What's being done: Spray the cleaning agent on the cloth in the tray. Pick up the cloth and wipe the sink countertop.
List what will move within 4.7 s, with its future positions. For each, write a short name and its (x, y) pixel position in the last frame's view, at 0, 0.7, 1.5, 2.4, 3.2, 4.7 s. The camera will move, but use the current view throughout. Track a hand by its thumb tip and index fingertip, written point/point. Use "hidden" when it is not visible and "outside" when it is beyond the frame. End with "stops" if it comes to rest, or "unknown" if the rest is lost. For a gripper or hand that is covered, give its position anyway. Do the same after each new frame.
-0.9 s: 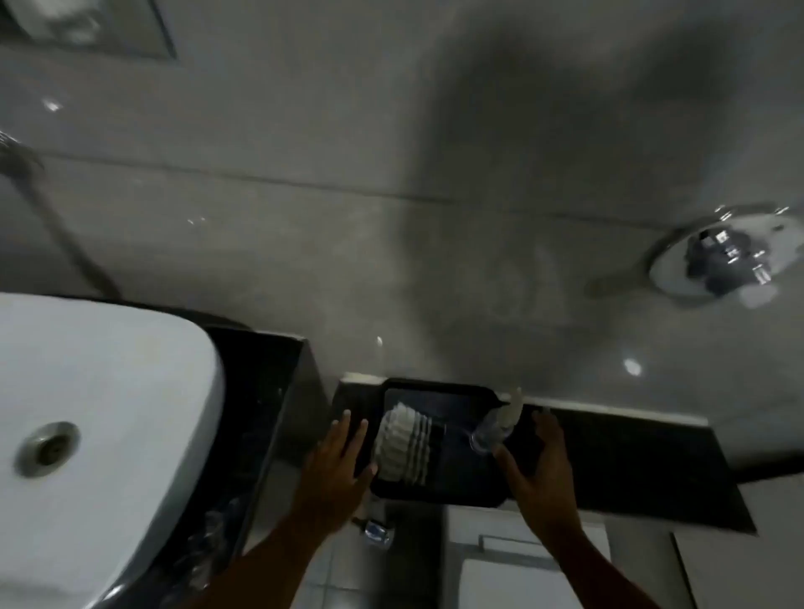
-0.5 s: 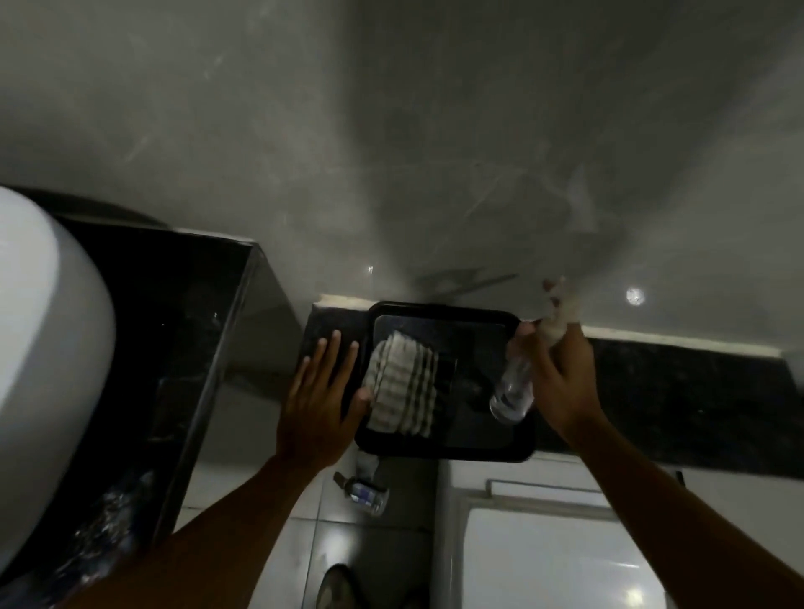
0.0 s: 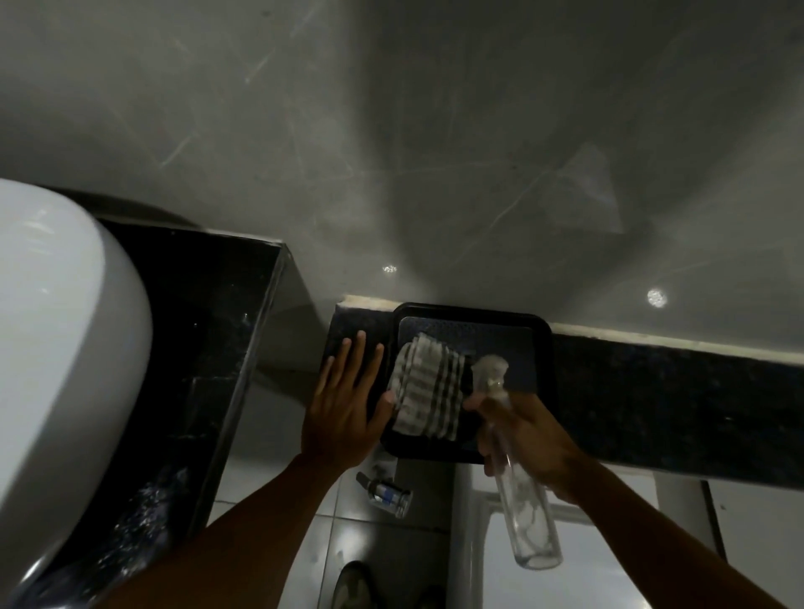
clear spray bottle: (516, 477) (533, 417) (550, 388) stops
checkered cloth: (428, 388) (428, 388) (428, 388) (424, 389) (183, 444) (174, 463)
left hand: (386, 388)/(375, 349) (388, 387)/(376, 348) (399, 394)/(379, 346) (414, 434)/(407, 384) outside outside
right hand: (478, 396)/(471, 426) (527, 363)/(518, 360) (537, 394)/(610, 343) (420, 399)/(433, 367) (99, 528)/(136, 447) (122, 544)/(118, 458)

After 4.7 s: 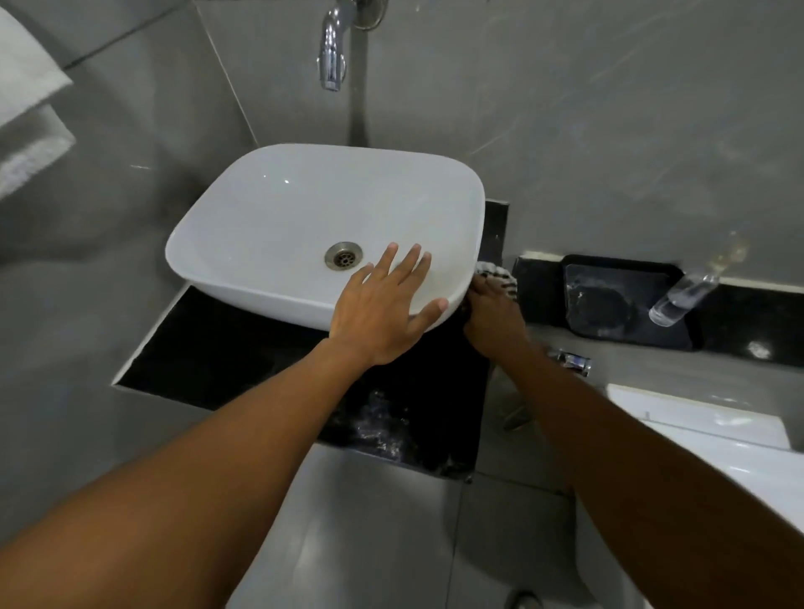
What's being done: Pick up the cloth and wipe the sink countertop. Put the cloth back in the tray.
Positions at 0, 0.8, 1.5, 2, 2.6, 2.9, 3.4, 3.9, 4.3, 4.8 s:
checkered cloth: (494, 281) (430, 428) (169, 386) (406, 416) (226, 399) (332, 426) (160, 389) (453, 456) (463, 459) (481, 420)
left hand: (441, 297)/(424, 253) (492, 452)/(471, 395) (219, 358)/(204, 337) (449, 436)/(451, 396) (282, 393)/(280, 362) (377, 446)/(382, 409) (210, 366)/(202, 344) (519, 450)/(497, 416) (486, 478)/(462, 400) (489, 428)/(467, 396)
right hand: (470, 317)/(461, 281) (410, 233)/(463, 203) (404, 251)/(455, 212) (404, 250)/(455, 212) (401, 250)/(446, 212) (409, 245)/(454, 212) (414, 250)/(459, 217) (409, 248)/(451, 214) (475, 488)/(471, 408) (497, 431)/(480, 401)

